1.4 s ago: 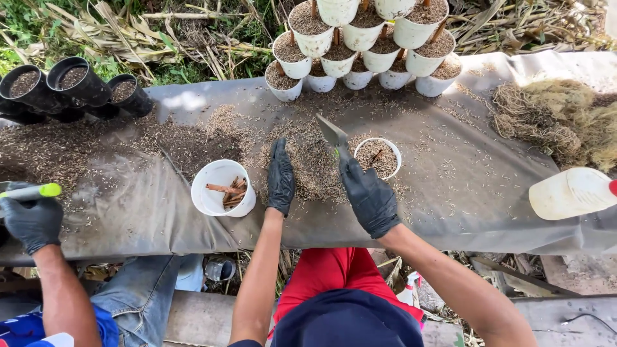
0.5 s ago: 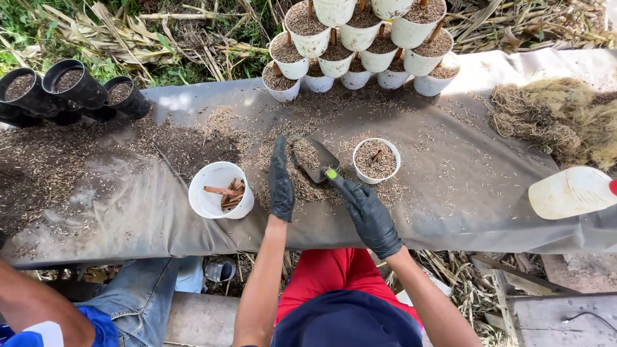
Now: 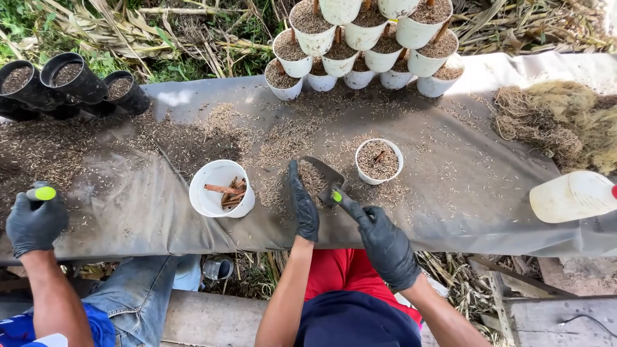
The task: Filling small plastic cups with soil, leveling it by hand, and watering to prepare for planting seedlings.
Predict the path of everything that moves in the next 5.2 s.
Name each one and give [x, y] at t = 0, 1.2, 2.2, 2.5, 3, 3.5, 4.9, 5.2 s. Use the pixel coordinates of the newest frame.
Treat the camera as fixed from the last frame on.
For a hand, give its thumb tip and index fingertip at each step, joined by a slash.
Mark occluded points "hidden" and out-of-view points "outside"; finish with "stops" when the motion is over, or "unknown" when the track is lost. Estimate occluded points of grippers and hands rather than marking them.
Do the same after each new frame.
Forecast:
garden trowel with black and green handle: [338, 198] [448, 168] [458, 165] [459, 161] [455, 162] [462, 166] [463, 163] [468, 166]
left hand: [288, 173]/[287, 156] [333, 184]/[319, 153] [382, 181]/[373, 137] [381, 181]/[372, 138] [381, 180]/[373, 136] [381, 181]/[373, 141] [385, 181]/[371, 135] [383, 182]/[374, 133]
right hand: [361, 225]/[352, 205] [480, 211]/[479, 189] [512, 191]/[499, 168] [515, 189]/[501, 164] [507, 188]/[496, 161] [517, 194]/[505, 166] [518, 191]/[505, 163] [523, 194]/[510, 165]

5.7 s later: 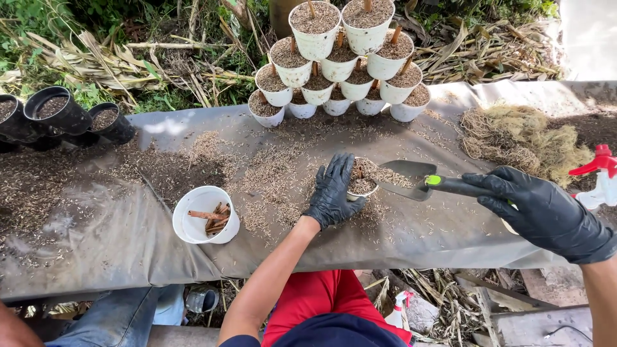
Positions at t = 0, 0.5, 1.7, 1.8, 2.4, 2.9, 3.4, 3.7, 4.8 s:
garden trowel with black and green handle: [437, 180] [427, 174] [429, 193] [430, 188] [410, 181] stops
left hand: [366, 198]/[351, 155] [370, 198]/[352, 155] [367, 202]/[362, 152] [365, 203]/[365, 158] [365, 204]/[361, 161] [365, 203]/[358, 155] [361, 209]/[352, 160] [363, 207]/[354, 166] [367, 205]/[354, 158]
right hand: [487, 202]/[469, 177] [471, 188]/[445, 165] [461, 227]/[463, 203] [461, 223]/[464, 201] [424, 212]/[430, 195] [361, 201]/[375, 156] [347, 206]/[359, 166] [350, 208]/[368, 171] [359, 193]/[363, 154]

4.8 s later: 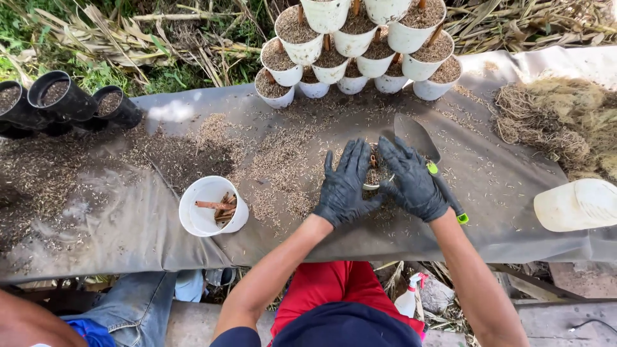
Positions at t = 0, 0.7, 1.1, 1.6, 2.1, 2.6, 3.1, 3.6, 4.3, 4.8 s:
left hand: [383, 197]/[369, 146] [380, 194]/[375, 155] [373, 197]/[369, 151] [368, 201]/[371, 159] [377, 210]/[369, 167] [380, 204]/[368, 155] [375, 202]/[364, 153] [372, 196]/[365, 155] [368, 205]/[369, 173] [378, 195]/[371, 150]
right hand: [374, 185]/[379, 142] [369, 195]/[373, 155] [372, 196]/[375, 169] [367, 191]/[370, 173] [367, 190]/[378, 163] [369, 184]/[375, 150] [371, 183]/[383, 148] [374, 193]/[383, 164] [371, 190]/[369, 176] [372, 183]/[378, 145]

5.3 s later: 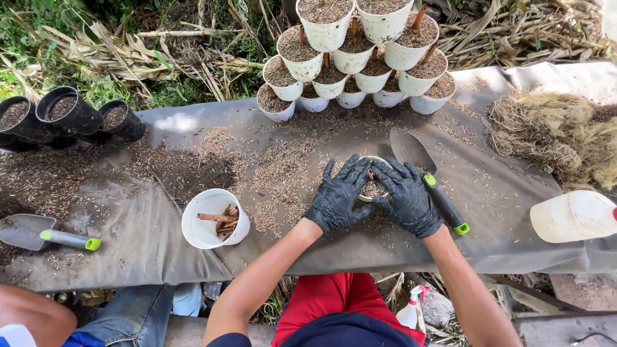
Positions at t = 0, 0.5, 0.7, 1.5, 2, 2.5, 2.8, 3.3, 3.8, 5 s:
left hand: [374, 209]/[371, 168] [366, 208]/[367, 173] [369, 208]/[364, 170] [366, 208]/[363, 167] [364, 208]/[364, 168] [362, 208]/[362, 170] [362, 210]/[361, 172] [367, 218]/[370, 184] [367, 216]/[367, 176] [368, 202]/[352, 156]
right hand: [369, 198]/[372, 165] [376, 200]/[379, 175] [376, 201]/[381, 174] [372, 198]/[378, 161] [369, 198]/[373, 168] [372, 198]/[381, 168] [372, 200]/[380, 172] [369, 201]/[369, 182] [367, 204]/[374, 179] [368, 204]/[385, 162]

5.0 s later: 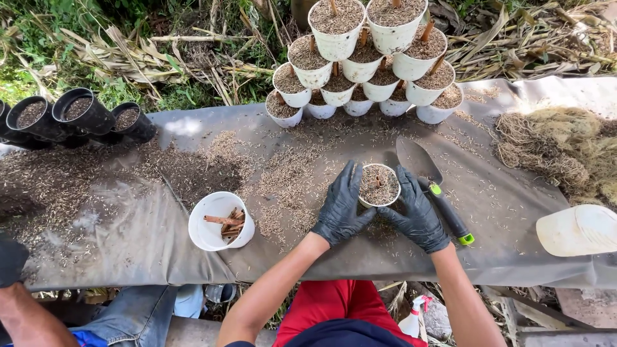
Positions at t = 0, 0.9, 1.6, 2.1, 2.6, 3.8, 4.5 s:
white plastic cup with soil and a cutting: [378, 186] outside outside outside outside [343, 87] [343, 87]
white spray bottle with red trigger: [579, 229] [579, 229] [579, 229] [579, 229] [579, 229] [575, 252] [399, 314]
left hand: [376, 209]/[361, 163] [360, 12]/outside outside outside outside [411, 261]/[410, 222] [408, 330]/[380, 275]
right hand: [376, 210]/[395, 169] [388, 14]/outside outside outside outside [609, 216]/outside [402, 322]/[406, 285]

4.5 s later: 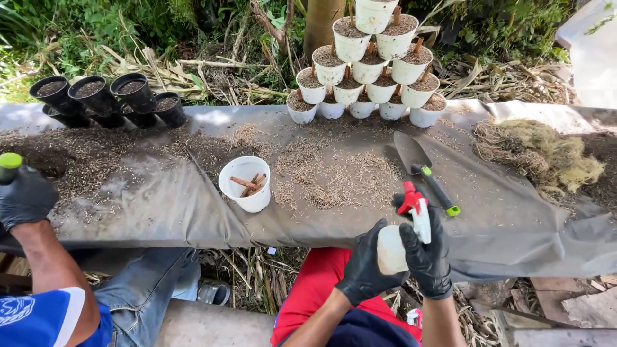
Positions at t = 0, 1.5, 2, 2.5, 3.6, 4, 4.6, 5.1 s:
white spray bottle with red trigger: [401, 241] [484, 216] [457, 195] [405, 209] [435, 179] [389, 196] [465, 217] [396, 200]
left hand: [407, 271]/[383, 223] [485, 251]/[470, 206] [468, 229]/[455, 187] [427, 240]/[398, 200] [451, 215]/[439, 170] [417, 228]/[406, 208] [449, 248]/[435, 198] [416, 225]/[387, 191]
right hand: [405, 223]/[408, 200] [506, 188]/[520, 170] [475, 169]/[497, 142] [400, 188]/[411, 159] [441, 153]/[459, 130] [377, 189]/[382, 161] [516, 185]/[508, 169] [390, 164]/[392, 145]

